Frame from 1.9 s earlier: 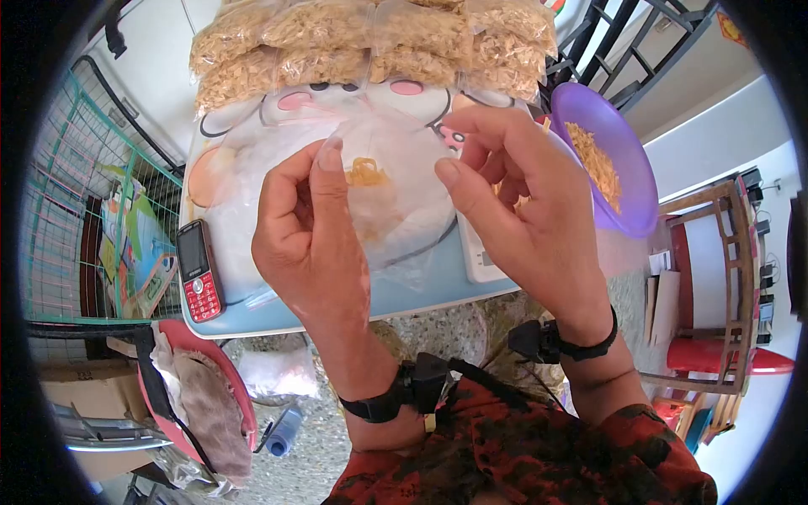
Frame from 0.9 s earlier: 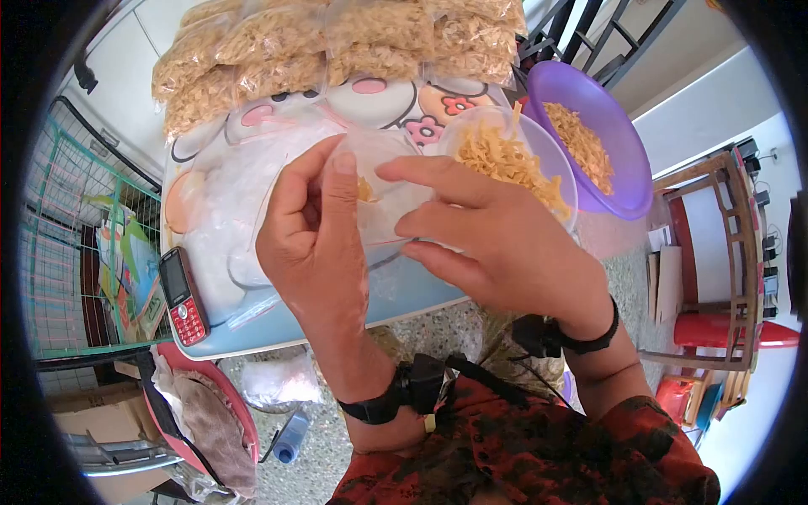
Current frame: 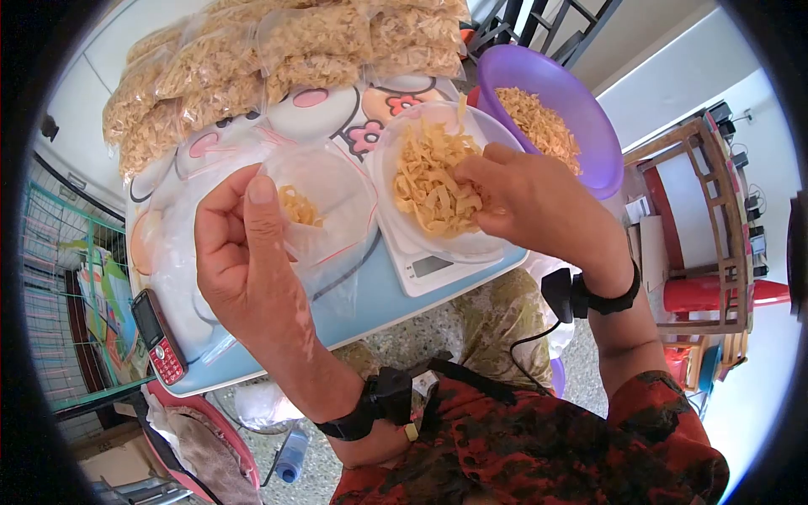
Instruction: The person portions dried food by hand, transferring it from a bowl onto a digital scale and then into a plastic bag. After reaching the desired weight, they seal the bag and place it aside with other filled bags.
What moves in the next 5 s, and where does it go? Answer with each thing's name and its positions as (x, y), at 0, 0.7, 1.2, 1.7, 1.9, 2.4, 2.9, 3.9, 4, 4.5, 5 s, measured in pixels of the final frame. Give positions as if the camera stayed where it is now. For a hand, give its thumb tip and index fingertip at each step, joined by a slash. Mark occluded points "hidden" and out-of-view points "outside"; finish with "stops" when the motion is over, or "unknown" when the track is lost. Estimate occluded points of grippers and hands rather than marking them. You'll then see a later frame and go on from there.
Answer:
clear zip bag with red seal line: (318, 208) (305, 223) (303, 222) (302, 222) (302, 222) (302, 216) (307, 212) (269, 279) (261, 266) (262, 249) (267, 248)
bunch of dried yellow food strips: hidden hidden hidden (486, 148) (492, 123) (500, 109) (492, 90) (270, 244) (246, 247) (247, 244) hidden
left hand: (258, 178)/(256, 173) (237, 191)/(239, 183) unknown
right hand: (490, 212)/(476, 178) (464, 160)/(465, 141) (466, 202)/(453, 146) (481, 164)/(479, 144) (508, 123)/(500, 116) (522, 109)/(507, 98) (521, 97)/(501, 70) (286, 239)/(270, 228) (267, 239)/(254, 225) (288, 196)/(276, 180) (317, 295)/(273, 251)

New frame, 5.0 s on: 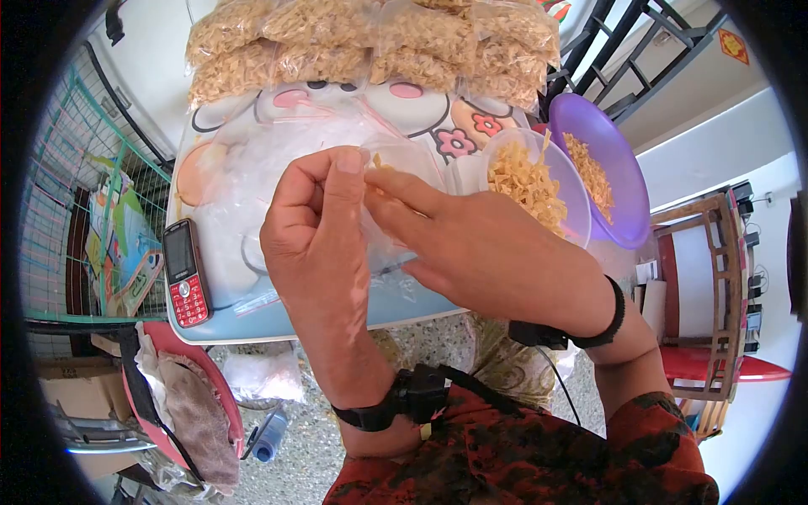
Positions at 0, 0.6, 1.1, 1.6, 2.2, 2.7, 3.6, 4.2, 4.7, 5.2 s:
clear zip bag with red seal line: (398, 202) (373, 196) (399, 177) (411, 177) (402, 180) stops
bunch of dried yellow food strips: hidden hidden hidden hidden hidden hidden hidden hidden (565, 181) (534, 199)
left hand: (347, 155)/(355, 159) (297, 156)/(313, 153) (333, 142)/(344, 144) (351, 141)/(358, 143) (339, 141)/(345, 140) (343, 138)/(350, 138) (337, 140)/(345, 140) (343, 135)/(350, 136) (337, 140)/(349, 144) (343, 135)/(350, 136)
right hand: (421, 261)/(395, 208) (501, 201)/(479, 165) (555, 175)/(550, 163) (517, 184)/(525, 148) (569, 162)/(568, 164) (536, 190)/(543, 165) (558, 188)/(557, 176) (537, 207)/(534, 183) (560, 186)/(557, 176) (533, 209)/(528, 183)

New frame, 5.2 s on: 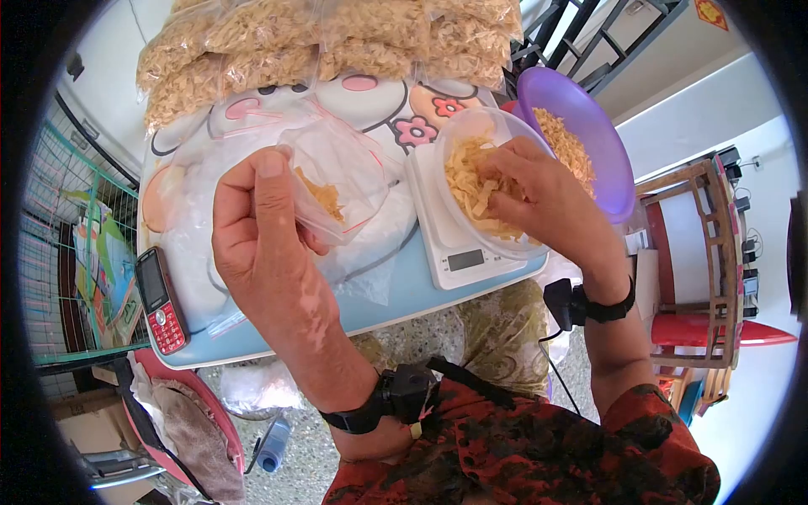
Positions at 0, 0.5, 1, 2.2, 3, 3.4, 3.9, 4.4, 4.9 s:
clear zip bag with red seal line: (336, 191) (328, 191) (337, 193) (270, 255) (273, 242) (274, 231) (320, 198) (335, 182) (333, 183)
bunch of dried yellow food strips: (500, 184) (563, 132) (546, 122) (277, 210) hidden hidden hidden hidden hidden
left hand: (262, 151)/(277, 148) (253, 159)/(272, 161) (263, 163)/(284, 163) (210, 192)/(231, 192) (217, 200)/(230, 192) (197, 207)/(201, 178) (238, 190)/(230, 148) (267, 168)/(256, 136) (268, 171)/(253, 138)
right hand: (500, 196)/(492, 168) (562, 137)/(551, 130) (546, 129)/(526, 109) (275, 226)/(273, 201) (303, 266)/(286, 236) (479, 210)/(457, 181) (577, 237)/(576, 213) (523, 213)/(507, 163) (476, 203)/(470, 178)

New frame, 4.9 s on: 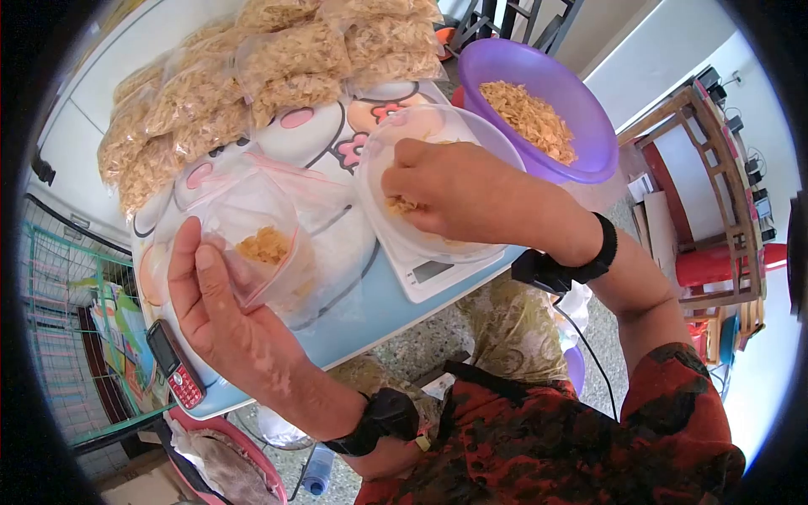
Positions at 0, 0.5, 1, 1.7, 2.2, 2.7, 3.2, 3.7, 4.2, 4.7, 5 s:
clear zip bag with red seal line: (260, 242) (255, 249) (258, 248) (257, 250) (259, 248) (256, 250) (256, 249) (259, 250) (269, 255) (243, 278) (232, 281)
bunch of dried yellow food strips: hidden hidden hidden hidden hidden (462, 142) (473, 124) (476, 117) (369, 105) (249, 270) (230, 269)
left hand: (200, 253)/(185, 226) (193, 255)/(183, 231) (197, 252)/(185, 226) (194, 253)/(188, 229) (197, 252)/(191, 229) (195, 255)/(189, 232) (197, 253)/(192, 231) (198, 253)/(195, 230) (212, 246)/(209, 223) (197, 259)/(193, 238) (187, 267)/(183, 249)
right hand: (415, 213)/(403, 190) (481, 147)/(478, 134) (458, 174)/(452, 147) (461, 155)/(454, 138) (451, 193)/(434, 139) (465, 150)/(462, 139) (497, 113)/(475, 108) (497, 115)/(477, 106) (387, 107)/(374, 78) (273, 266)/(258, 255) (246, 271)/(236, 248)

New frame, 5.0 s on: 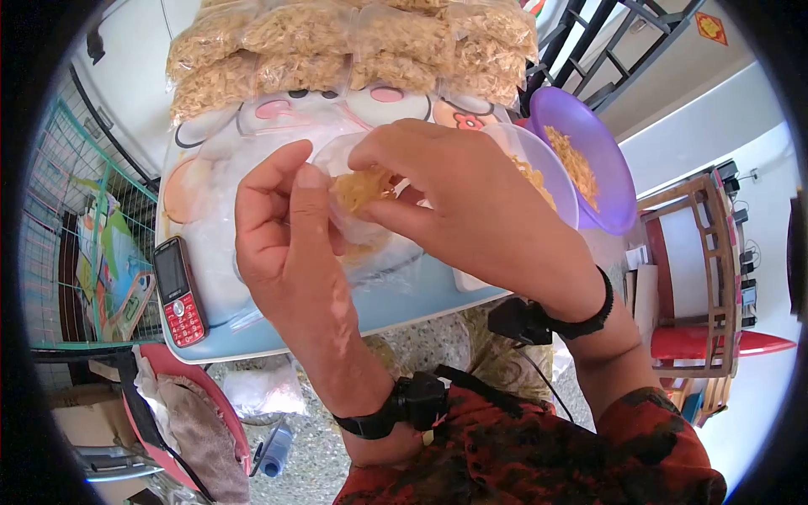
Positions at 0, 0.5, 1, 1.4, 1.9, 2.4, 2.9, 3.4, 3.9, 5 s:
clear zip bag with red seal line: (356, 202) (345, 211) (338, 210) (365, 208) (377, 200) (397, 194) (382, 196) (385, 195) (395, 192) (368, 195)
bunch of dried yellow food strips: hidden hidden hidden hidden hidden hidden (541, 158) (568, 148) (442, 141) hidden
left hand: (311, 168)/(305, 150) (295, 173)/(284, 158) (291, 181)/(283, 164) (310, 173)/(305, 166) (295, 169)/(307, 162) (325, 158)/(332, 152) (309, 164)/(314, 158) (309, 160)/(314, 156) (328, 151)/(340, 154) (313, 164)/(318, 169)
right hand: (382, 196)/(378, 170) (356, 206)/(357, 195) (358, 278)/(346, 234) (503, 198)/(493, 163) (551, 211)/(549, 172) (516, 193)/(510, 160) (540, 172)/(536, 161) (565, 160)/(550, 148) (455, 161)/(441, 123) (407, 250)/(381, 218)

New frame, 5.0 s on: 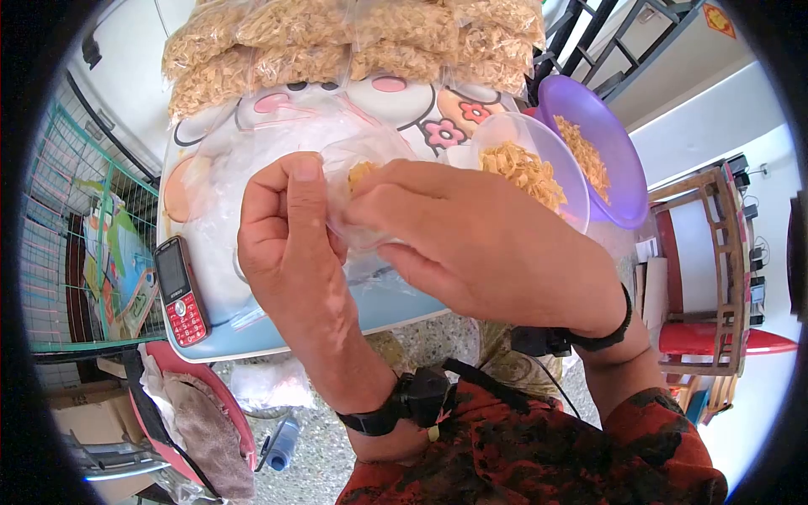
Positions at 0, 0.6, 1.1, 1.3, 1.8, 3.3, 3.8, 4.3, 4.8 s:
clear zip bag with red seal line: (364, 192) (349, 194) (366, 186) (370, 185) (365, 185) (364, 186) (364, 187) (372, 187) (346, 198)
bunch of dried yellow food strips: hidden hidden hidden hidden (548, 162) (568, 142) (569, 143) (518, 153) (361, 175)
left hand: (303, 161)/(310, 166) (266, 165)/(280, 164) (284, 154)/(295, 152) (290, 154)/(299, 151) (284, 157)/(293, 153) (281, 156)/(292, 153) (282, 159)/(290, 154) (294, 154)/(309, 155) (288, 160)/(300, 159)
right hand: (406, 249)/(378, 216) (516, 192)/(502, 154) (544, 213)/(542, 170) (538, 201)/(535, 168) (551, 174)/(552, 162) (591, 144)/(572, 131) (591, 146)/(571, 134) (554, 136)/(523, 111) (380, 186)/(367, 155)

